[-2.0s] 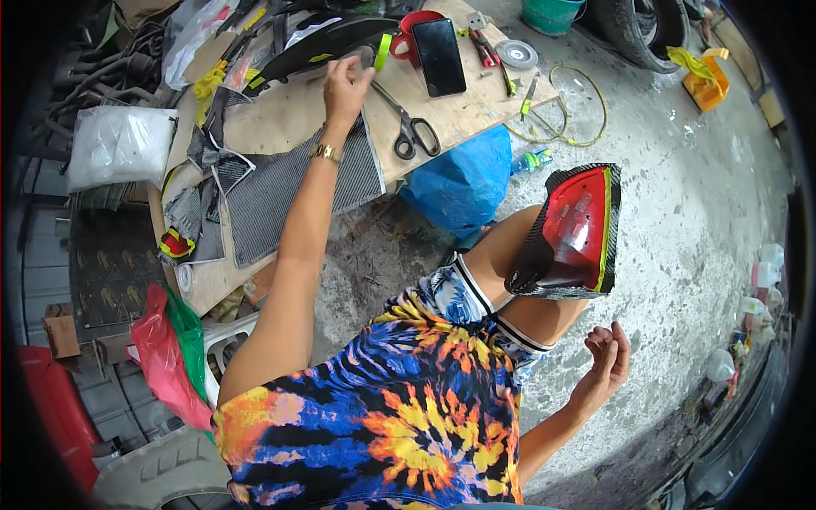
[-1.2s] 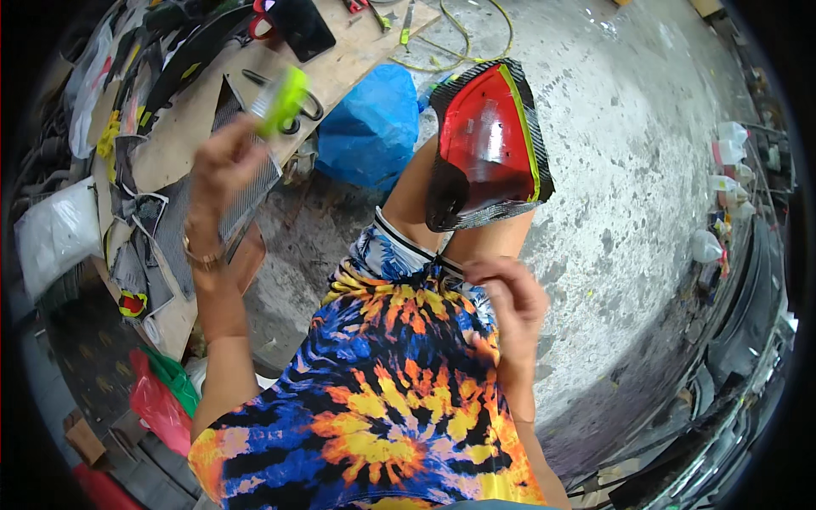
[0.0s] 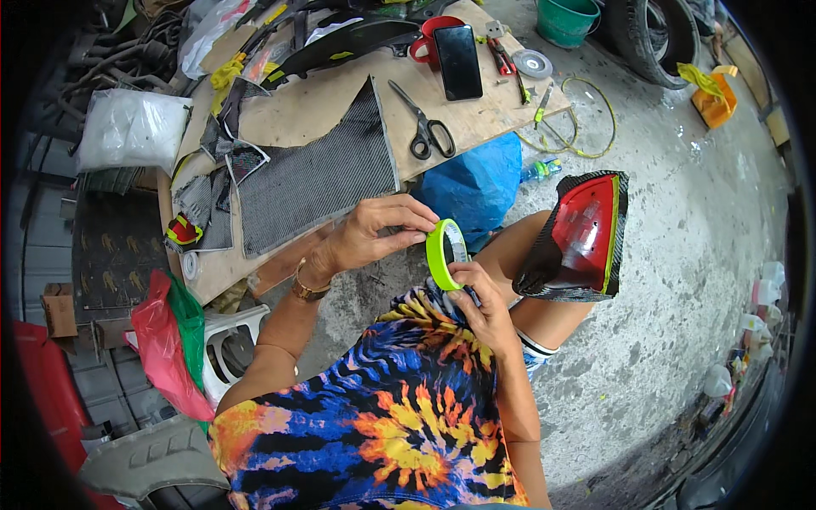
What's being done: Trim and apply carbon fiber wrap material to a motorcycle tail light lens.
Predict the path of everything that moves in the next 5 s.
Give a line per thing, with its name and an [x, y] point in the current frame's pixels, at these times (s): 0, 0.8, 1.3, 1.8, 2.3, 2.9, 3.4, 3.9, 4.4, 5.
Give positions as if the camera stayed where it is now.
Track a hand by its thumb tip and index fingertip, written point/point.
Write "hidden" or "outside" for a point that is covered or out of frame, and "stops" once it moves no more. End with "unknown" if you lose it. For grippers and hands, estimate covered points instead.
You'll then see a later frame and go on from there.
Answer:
neon yellow-green tape roll: [446, 255] [449, 276] [444, 280] [445, 268] [434, 143] [435, 118] stops
strip of neon yellow-green tape: hidden hidden [437, 264] [391, 248] [346, 231] [419, 230] [588, 256] [603, 238] [605, 253] [599, 257]
left hand: [419, 240]/[433, 228] [426, 240]/[432, 238] [421, 250]/[429, 247] [424, 263]/[427, 251] [364, 225]/[361, 222] [427, 239]/[417, 182] [501, 291]/[505, 275] [521, 299]/[522, 274] [523, 285]/[524, 282] [526, 282]/[517, 245]
right hand: [450, 293]/[453, 280] [480, 265]/[464, 233] [449, 278]/[447, 279] [439, 265]/[439, 259] [423, 162]/[420, 137] [434, 238]/[439, 231] [584, 291]/[604, 267] [599, 276]/[618, 252] [600, 290]/[618, 268] [612, 262]/[614, 251]

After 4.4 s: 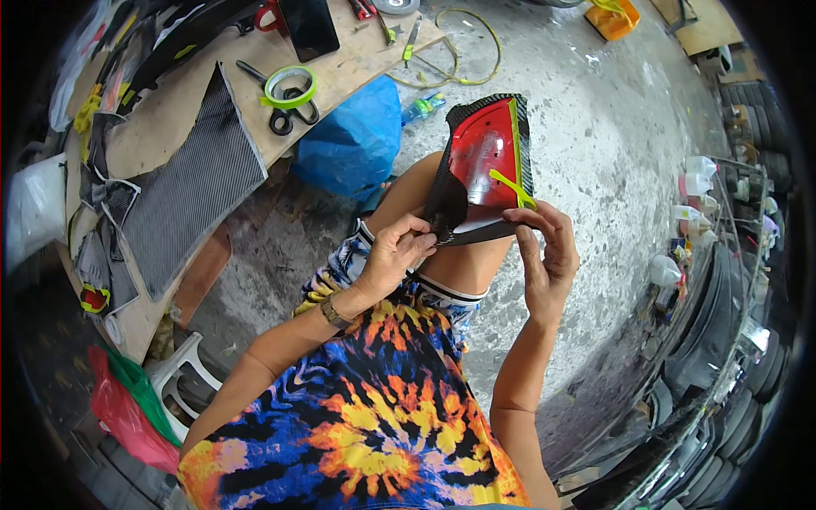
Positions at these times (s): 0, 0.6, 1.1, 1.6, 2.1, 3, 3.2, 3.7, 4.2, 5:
red tail light lens with carbon fiber wrap: [482, 170] [482, 169] [493, 173] [494, 186] [494, 202] [490, 151] [486, 153] [497, 164] [484, 131] [412, 100]
neon yellow-green tape roll: [289, 87] [289, 87] [289, 87] [289, 87] [289, 87] [289, 87] [289, 87] [289, 87] [263, 81] [233, 103]
strip of neon yellow-green tape: [513, 187] [506, 195] [519, 213] [549, 266] [512, 315] [398, 263] [394, 248] [395, 230] [395, 215] [351, 252]
left hand: [428, 237]/[429, 234] [431, 234]/[410, 197] [443, 237]/[446, 207] [434, 230]/[437, 185] [426, 235]/[433, 189] [430, 208]/[432, 172] [426, 213]/[426, 179] [444, 218]/[446, 176] [421, 191]/[433, 164] [369, 202]/[348, 157]
right hand: [516, 228]/[531, 200] [523, 198]/[522, 186] [533, 213]/[543, 206] [558, 267]/[559, 241] [500, 318]/[514, 311] [398, 276]/[416, 238] [395, 252]/[415, 224] [319, 198]/[327, 162] [263, 104]/[265, 97] [478, 143]/[439, 114]

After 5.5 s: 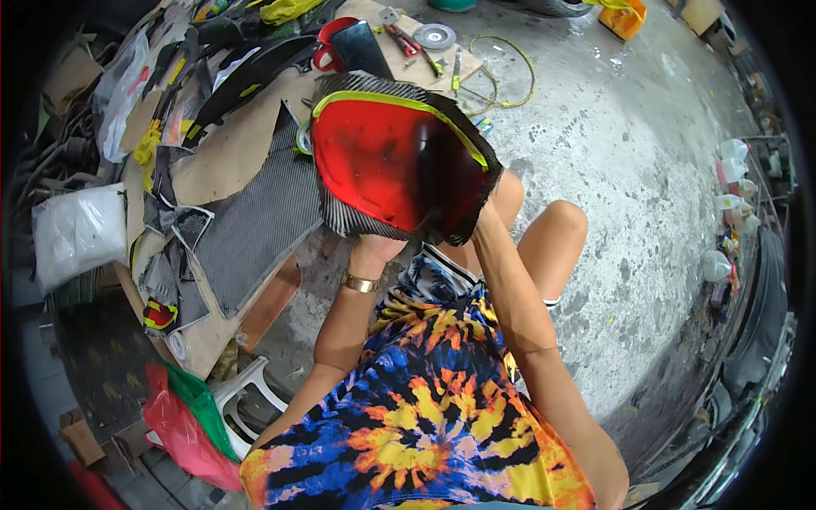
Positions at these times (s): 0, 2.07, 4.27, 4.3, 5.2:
right hand: [467, 154]/[436, 145] [468, 324]/[474, 300] [462, 298]/[485, 290] [462, 298]/[486, 290] [466, 297]/[493, 287]

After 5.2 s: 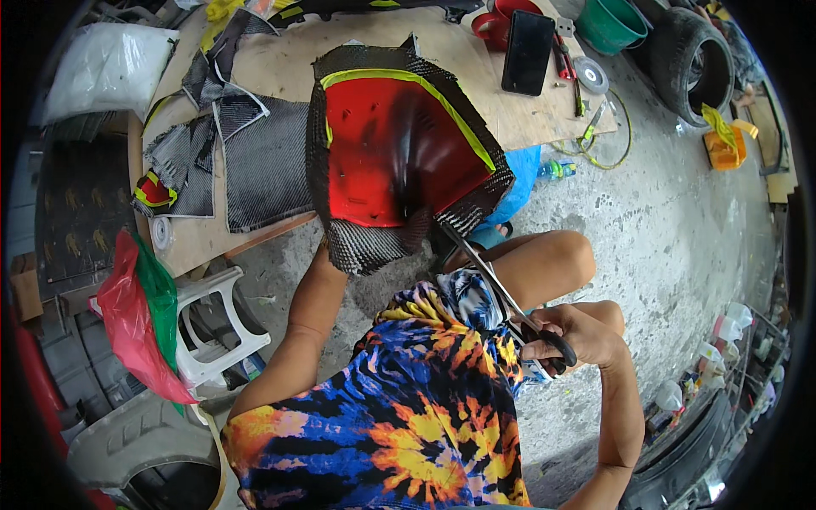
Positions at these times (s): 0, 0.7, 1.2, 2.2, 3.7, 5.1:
red tail light lens with carbon fiber wrap: hidden hidden hidden [426, 162] [566, 258] [594, 301]
strip of neon yellow-green tape: hidden hidden hidden hidden [456, 233] [485, 287]
large black-handled scissors: [513, 306] [514, 313] [543, 308] [614, 198] [609, 300] [603, 326]
right hand: [519, 352]/[539, 350] [518, 352]/[537, 346] [541, 353]/[541, 325] [594, 211]/[613, 208] [566, 342]/[579, 308] [573, 375]/[579, 342]

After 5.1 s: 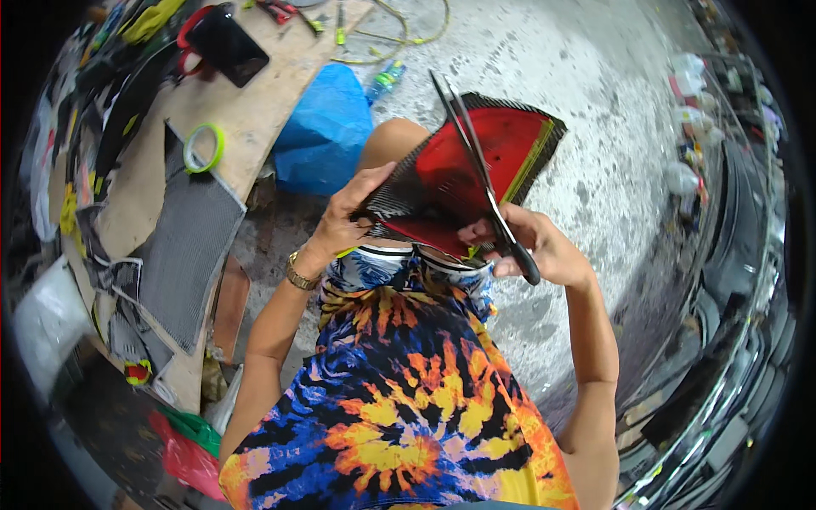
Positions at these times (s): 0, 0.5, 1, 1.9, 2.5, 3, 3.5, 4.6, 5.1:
red tail light lens with carbon fiber wrap: [462, 176] [466, 193] [471, 186] [467, 198] [482, 203] [481, 205] [481, 205] [482, 209] [472, 194]
strip of neon yellow-green tape: [344, 252] [343, 255] [345, 258] [355, 261] stops
large black-handled scissors: [490, 194] [515, 234] [510, 239] [525, 256] [500, 279] [491, 273] [493, 277] [488, 270] [563, 250]
left hand: [399, 237]/[395, 168] [369, 221]/[388, 175] [368, 224]/[391, 177] [400, 225]/[402, 177] [430, 237]/[417, 182] [425, 239]/[419, 182] [425, 243]/[418, 183] [428, 238]/[416, 185] [423, 227]/[409, 176]
right hand: [491, 270]/[479, 228] [499, 292]/[492, 259] [493, 296]/[487, 262] [513, 320]/[518, 277] [529, 337]/[534, 309] [514, 325]/[534, 309] [524, 332]/[535, 312] [514, 319]/[529, 303] [575, 316]/[580, 279]

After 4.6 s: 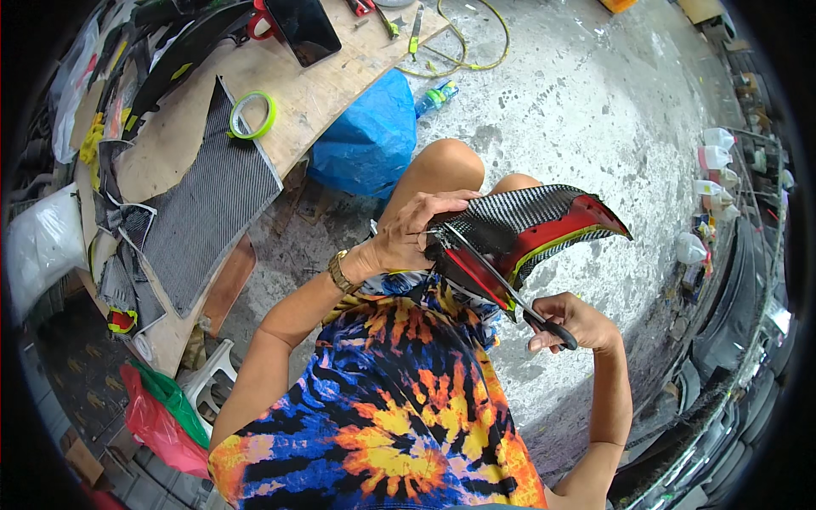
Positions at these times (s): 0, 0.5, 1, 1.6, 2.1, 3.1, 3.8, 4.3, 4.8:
red tail light lens with carbon fiber wrap: [520, 240] [514, 224] [599, 214] [547, 224] [593, 208] [520, 218] [524, 212] [530, 212] [527, 234]
strip of neon yellow-green tape: [395, 272] [393, 265] [449, 260] hidden hidden [401, 264] [412, 298] [566, 253] [539, 281]
large black-handled scissors: [516, 298] [589, 290] [265, 135] [223, 137] stops
left hand: [462, 257]/[466, 204] [459, 246]/[461, 194] [485, 252]/[489, 209] [482, 254]/[481, 199] [488, 260]/[489, 227] [455, 256]/[453, 190] [461, 257]/[442, 207] [454, 256]/[436, 216] [434, 250]/[442, 248]
right hand: [528, 348]/[542, 336] [583, 354]/[593, 321] [269, 146]/[260, 119] [229, 131]/[229, 125] [456, 239]/[455, 221] [437, 298]/[450, 276] [435, 318]/[437, 314] [551, 279]/[567, 249] [540, 322]/[547, 275]

